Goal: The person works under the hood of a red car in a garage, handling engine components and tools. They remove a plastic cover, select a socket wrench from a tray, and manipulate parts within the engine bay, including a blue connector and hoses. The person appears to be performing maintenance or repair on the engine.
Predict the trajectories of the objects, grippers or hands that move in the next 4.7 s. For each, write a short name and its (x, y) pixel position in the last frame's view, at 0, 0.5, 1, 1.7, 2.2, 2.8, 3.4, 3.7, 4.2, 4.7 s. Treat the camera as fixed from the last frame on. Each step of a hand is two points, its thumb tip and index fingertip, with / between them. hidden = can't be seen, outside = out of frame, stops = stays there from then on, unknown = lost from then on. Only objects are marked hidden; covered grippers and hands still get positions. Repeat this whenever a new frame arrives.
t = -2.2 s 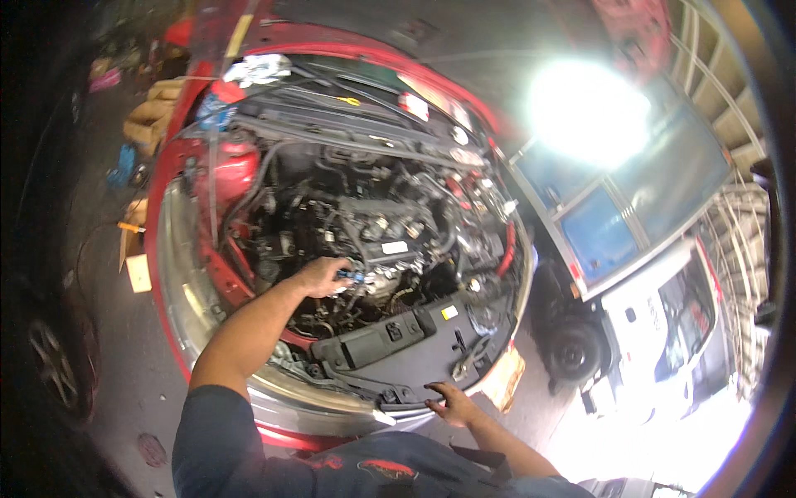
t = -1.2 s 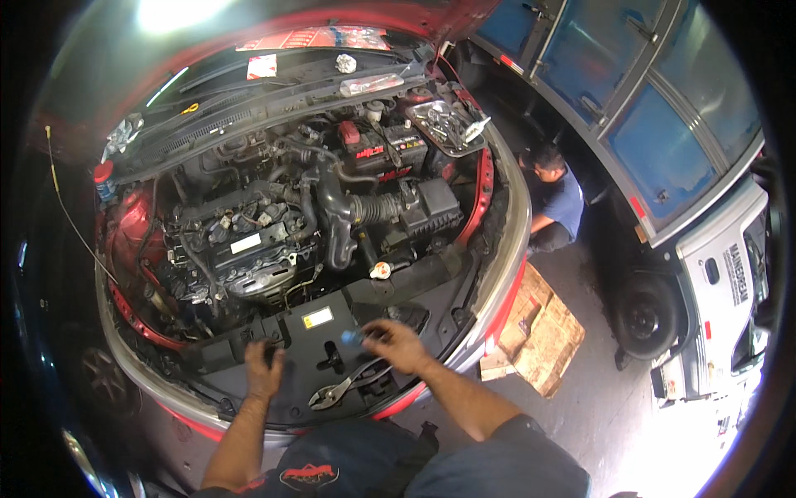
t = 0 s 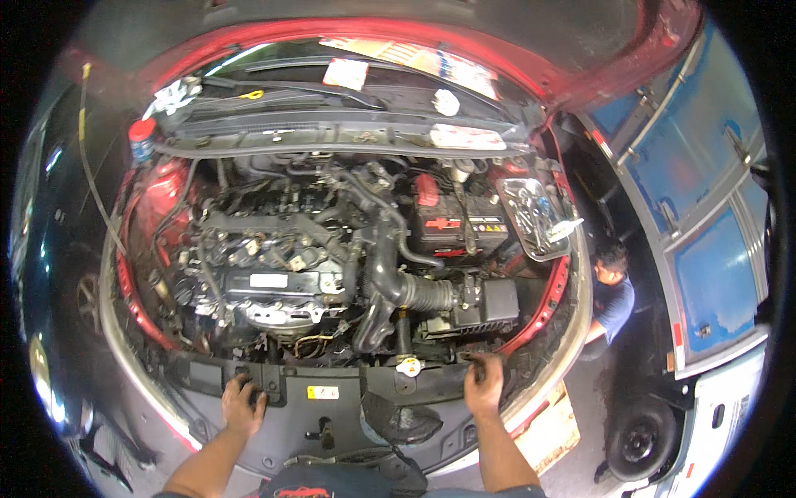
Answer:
left hand: (263, 398)/(254, 388) (205, 382)/(192, 372) (185, 378)/(178, 371) stops
right hand: (472, 369)/(475, 357) (450, 383)/(455, 372) (451, 378)/(459, 364) stops

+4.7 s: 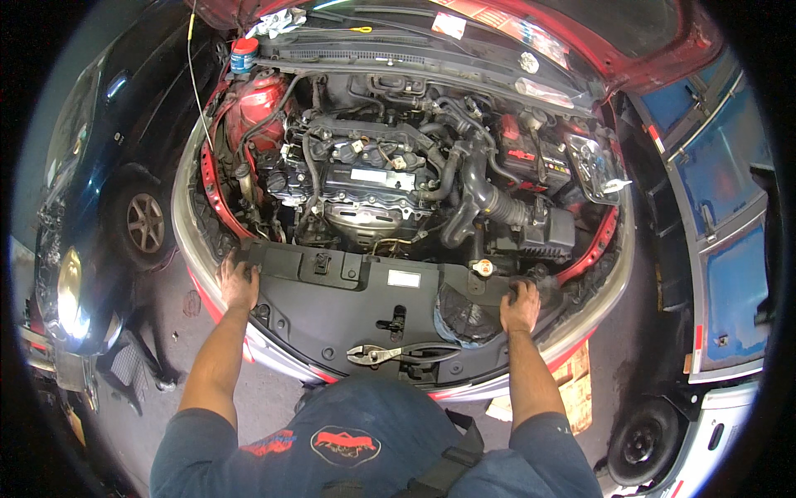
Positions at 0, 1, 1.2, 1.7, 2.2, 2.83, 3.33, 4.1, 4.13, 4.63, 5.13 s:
black corrugated wiring harness hose: (313, 176) (313, 176) (313, 176) (313, 176) (313, 176) (313, 176) (319, 170) (328, 154) (329, 155) (318, 152) (321, 160)
left hand: (254, 269)/(245, 265) (253, 270)/(246, 265) (254, 270)/(245, 264) (255, 271)/(246, 265) (254, 271)/(247, 264) (262, 270)/(253, 265) (268, 271)/(260, 267) (329, 216)/(335, 217) (333, 215)/(337, 218) (324, 206)/(331, 211) (327, 215)/(333, 218)
right hand: (506, 297)/(515, 284) (508, 296)/(516, 285) (507, 296)/(517, 284) (508, 297)/(517, 285) (508, 297)/(518, 285) (516, 286)/(522, 278) (325, 193)/(339, 190) (348, 175)/(362, 175) (348, 175)/(362, 176) (335, 186)/(345, 189) (326, 191)/(340, 196)

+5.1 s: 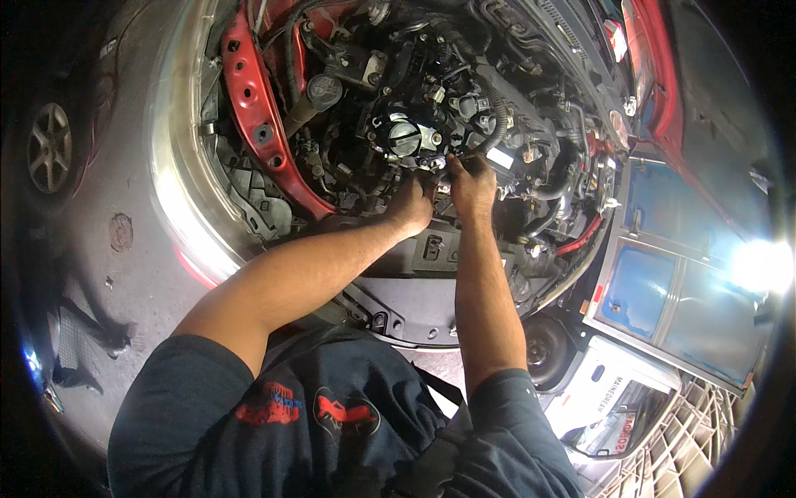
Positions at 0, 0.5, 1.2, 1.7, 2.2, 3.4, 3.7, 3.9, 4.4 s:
black corrugated wiring harness hose: (490, 142) (491, 145) (489, 147) (482, 146) (472, 145) (492, 138) (489, 133) (489, 135) (498, 138)
left hand: (433, 181)/(428, 178) (433, 182)/(432, 183) (475, 131)/(505, 119) (448, 122)/(465, 104) (445, 114)/(445, 105) (440, 180)/(427, 181) (437, 175)/(428, 183) (435, 175)/(431, 182) (445, 177)/(441, 175)
right hand: (449, 158)/(457, 163) (462, 156)/(458, 162) (457, 167)/(463, 163) (463, 164)/(467, 161) (459, 161)/(460, 160) (464, 150)/(464, 156) (458, 141)/(461, 150) (463, 150)/(463, 154) (470, 155)/(466, 154)

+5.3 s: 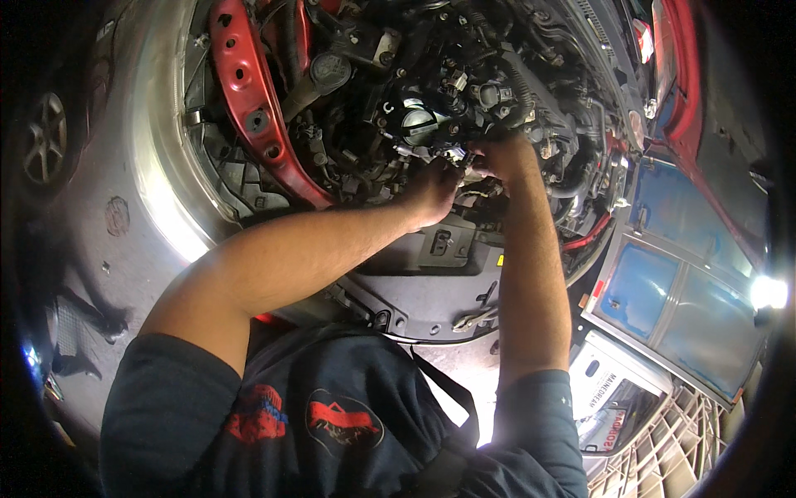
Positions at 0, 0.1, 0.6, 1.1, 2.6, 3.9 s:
black corrugated wiring harness hose: (516, 117) (516, 117) (513, 121) (511, 128) (509, 127) (478, 133)
left hand: (459, 172)/(454, 175) (458, 170)/(457, 177) (451, 159)/(442, 159) (448, 164)/(435, 162) (451, 165)/(441, 154) (416, 200)/(406, 193)
right hand: (467, 146)/(476, 135) (474, 153)/(472, 132) (467, 145)/(475, 141) (486, 141)/(489, 139) (485, 141)/(480, 140) (447, 167)/(451, 164)

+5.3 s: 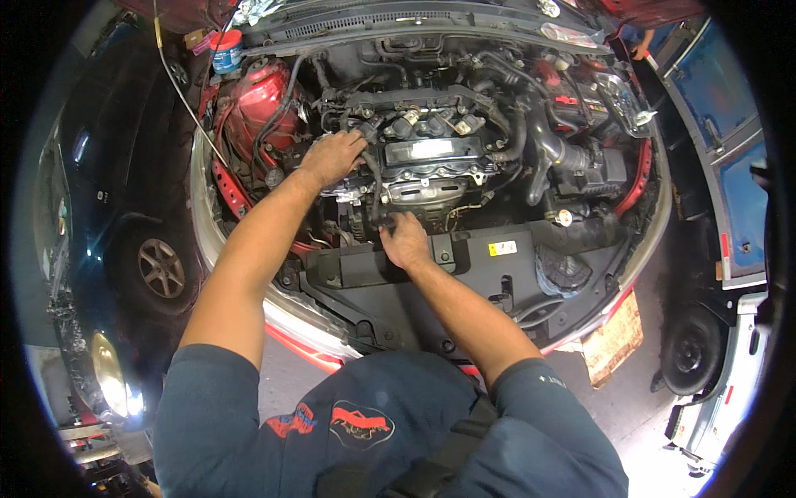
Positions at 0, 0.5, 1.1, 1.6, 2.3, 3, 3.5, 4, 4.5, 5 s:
black corrugated wiring harness hose: (376, 176) (364, 184) (380, 170) (394, 160) (398, 156) (397, 160) (388, 165) (378, 169) (381, 183) (386, 177)
left hand: (357, 164)/(361, 144) (352, 170)/(357, 152) (371, 215)/(364, 209) (390, 213)/(383, 208) (387, 207)/(382, 197) (386, 209)/(374, 205) (362, 227)/(354, 214) (354, 239)/(348, 223) (362, 240)/(351, 229) (367, 244)/(351, 235)
right hand: (382, 228)/(393, 218) (367, 219)/(374, 219) (375, 197)/(384, 192) (392, 193)/(398, 186) (391, 190)/(397, 189) (389, 189)/(402, 186) (474, 239)/(473, 233) (468, 239)/(470, 234) (472, 243)/(473, 236) (469, 234)/(471, 228)

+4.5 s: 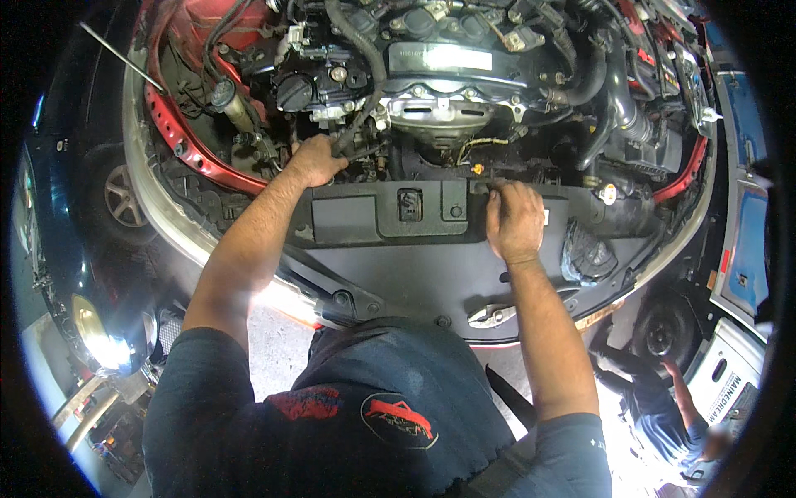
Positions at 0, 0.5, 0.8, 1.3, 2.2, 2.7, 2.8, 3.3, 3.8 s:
black corrugated wiring harness hose: (377, 90) (385, 85) (389, 89) (399, 88) (401, 85) stops
left hand: (346, 164)/(333, 147) (352, 173)/(332, 157) (351, 177)/(340, 169) (359, 183)/(346, 176) (358, 178)/(341, 162) (357, 176)/(338, 167) stops
right hand: (493, 197)/(496, 187) (492, 185)/(496, 176) (392, 158)/(409, 152) (397, 146)/(404, 148) (393, 150)/(400, 154) (398, 150)/(403, 154) (399, 144)/(399, 149) (382, 149)/(383, 157) (387, 149)/(388, 156)

